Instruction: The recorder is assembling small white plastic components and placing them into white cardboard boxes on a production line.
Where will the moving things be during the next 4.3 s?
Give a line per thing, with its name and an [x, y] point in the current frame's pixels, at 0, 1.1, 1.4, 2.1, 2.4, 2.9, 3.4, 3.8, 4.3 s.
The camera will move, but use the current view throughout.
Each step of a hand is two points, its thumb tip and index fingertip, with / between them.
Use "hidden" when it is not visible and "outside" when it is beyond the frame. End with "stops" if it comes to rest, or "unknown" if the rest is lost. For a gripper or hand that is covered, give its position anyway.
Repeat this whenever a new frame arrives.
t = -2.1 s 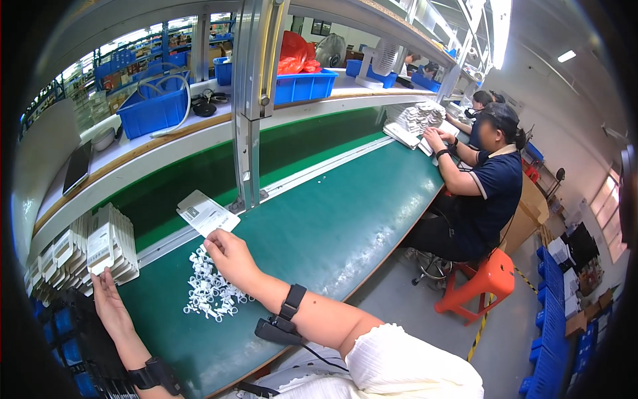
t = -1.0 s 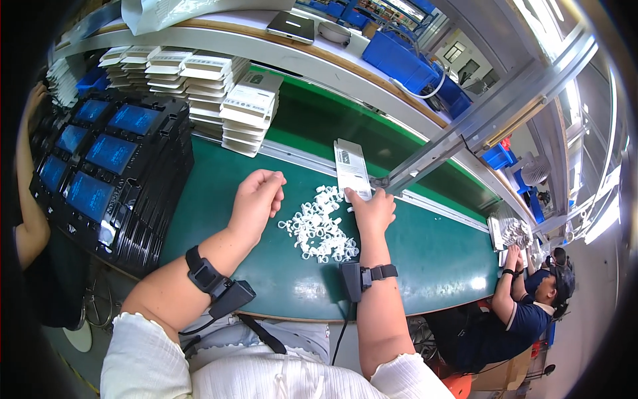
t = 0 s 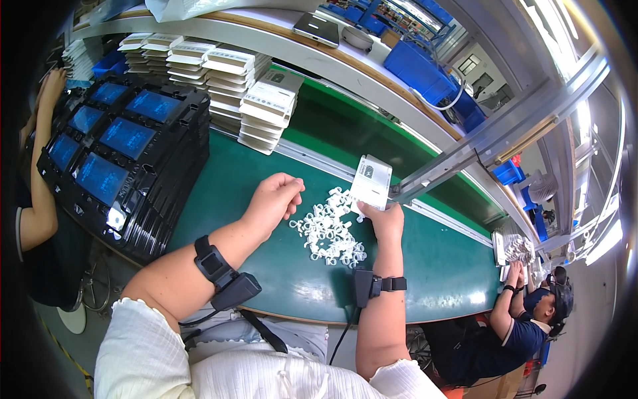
white printed cardboard box: [372, 183] [401, 218] [393, 229] [388, 259] [389, 260] [397, 260] [400, 254] [390, 256] [394, 263]
left hand: [301, 180]/[302, 191] [238, 235]/[237, 227] [234, 251]/[230, 237] [226, 261]/[227, 250] [230, 265]/[229, 254] [236, 268]/[235, 256] [246, 272]/[241, 262] [246, 277]/[248, 261] [234, 282]/[241, 273]
right hand: [361, 203]/[381, 206] [415, 244]/[409, 234] [410, 251]/[401, 241] [414, 276]/[399, 273] [414, 278]/[400, 281] [422, 279]/[406, 279] [421, 276]/[416, 272] [408, 279]/[404, 291] [408, 292]/[403, 303]

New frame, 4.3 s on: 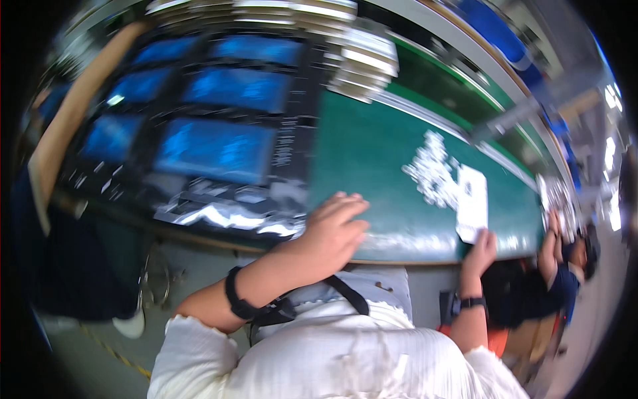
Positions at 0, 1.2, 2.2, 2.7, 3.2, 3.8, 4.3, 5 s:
left hand: [364, 236]/[368, 226] [340, 250]/[351, 236] [335, 234]/[367, 198] [345, 235]/[378, 203] [329, 245]/[354, 208] [340, 244]/[369, 206] [350, 251]/[378, 217] [343, 251]/[374, 218]
right hand: [485, 230]/[480, 241] [476, 223]/[474, 233] [474, 212]/[472, 219] [478, 217]/[476, 226] [479, 226]/[482, 240] [483, 218]/[482, 232] [484, 221]/[484, 235] [477, 220]/[478, 233]

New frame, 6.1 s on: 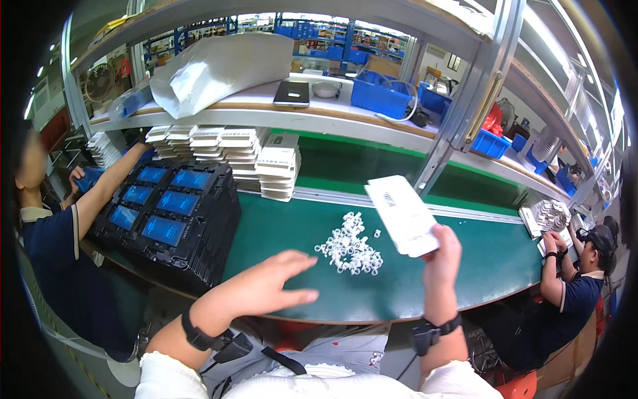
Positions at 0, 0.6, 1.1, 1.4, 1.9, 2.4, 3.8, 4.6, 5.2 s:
white printed cardboard box: [403, 214] [319, 235] [338, 235] [338, 233] [334, 243] [324, 254] [323, 269] [327, 274] [319, 277]
left hand: [311, 294]/[309, 258] [309, 210]/[316, 210] [326, 209]/[335, 209] [325, 208]/[334, 209] [322, 216]/[332, 216] [308, 215]/[322, 219] [317, 231]/[321, 229] [317, 233]/[323, 233] [309, 234]/[315, 232]
right hand: [439, 226]/[433, 234] [371, 222]/[374, 235] [394, 217]/[403, 220] [389, 220]/[397, 218] [386, 228]/[392, 228] [379, 229]/[384, 229] [331, 233]/[332, 229] [332, 237]/[332, 240] [318, 235]/[326, 234]

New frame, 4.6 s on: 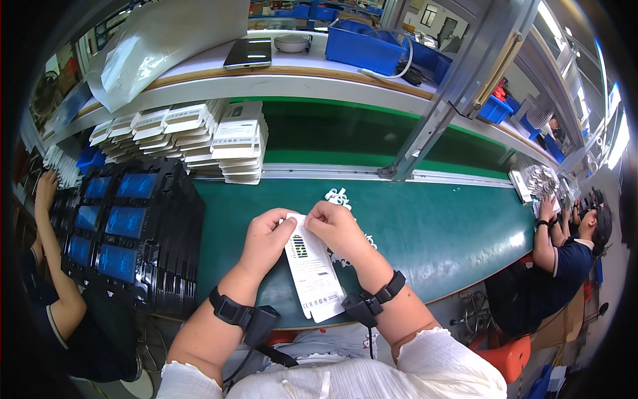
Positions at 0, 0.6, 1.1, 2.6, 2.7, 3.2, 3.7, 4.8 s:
white printed cardboard box: [312, 266] [304, 271] [295, 268] [300, 275] [301, 276] [295, 275] [293, 272] [297, 278]
left hand: [294, 220]/[301, 218] [284, 222]/[291, 218] [277, 216]/[283, 216] [285, 228]/[287, 232] [286, 228]/[288, 233] [281, 229]/[280, 231] [279, 222]/[280, 218] [279, 227]/[278, 234]
right hand: [312, 221]/[312, 224] [296, 222]/[304, 220] [290, 222]/[299, 217] [298, 223]/[298, 215] [298, 223]/[299, 216] [293, 225]/[292, 218] [294, 224]/[295, 215] [290, 229]/[288, 222]

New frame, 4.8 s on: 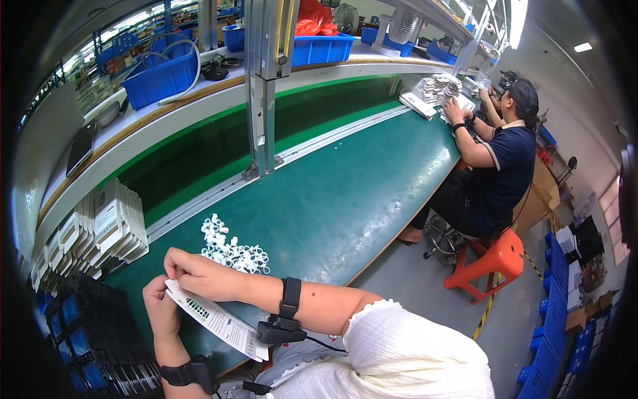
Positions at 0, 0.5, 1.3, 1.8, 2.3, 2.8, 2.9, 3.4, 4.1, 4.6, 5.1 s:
white printed cardboard box: [216, 319] [211, 313] [215, 317] [206, 318] [206, 305] [206, 301] [205, 302] [211, 301] [205, 278] [209, 262] [189, 248]
left hand: [178, 282]/[180, 288] [170, 280]/[174, 281] [177, 290]/[181, 289] [165, 289]/[170, 291] [163, 286]/[169, 287] [163, 279]/[168, 272] [167, 278]/[169, 274] [176, 281]/[175, 278] [176, 260]/[210, 254] [181, 267]/[234, 274] [194, 266]/[212, 255]
right hand: [181, 282]/[176, 276] [176, 282]/[177, 271] [176, 281]/[179, 278] [168, 293]/[170, 268] [169, 275]/[164, 254] [172, 268]/[170, 255] [172, 268]/[171, 256] [178, 271]/[179, 264] [204, 229]/[202, 224] [213, 210]/[206, 206] [206, 209]/[195, 219]

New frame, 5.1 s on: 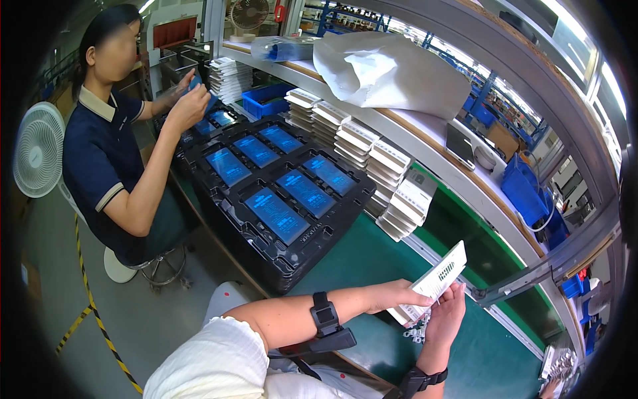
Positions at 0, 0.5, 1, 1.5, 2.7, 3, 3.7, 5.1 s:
white printed cardboard box: [431, 284] [429, 286] [416, 293] [415, 299] [407, 312] [402, 321] [428, 290] [424, 271]
left hand: [432, 300]/[432, 304] [429, 299]/[432, 301] [420, 266]/[418, 275] [421, 276]/[416, 279] [415, 273]/[421, 266] [417, 282]/[424, 277] [407, 317]/[427, 266] [401, 294]/[414, 249]
right hand: [466, 286]/[449, 277] [448, 286]/[443, 282] [435, 289]/[430, 289] [438, 288]/[455, 274] [436, 290]/[441, 282] [441, 287]/[442, 280] [462, 285]/[460, 277] [455, 284]/[450, 280]

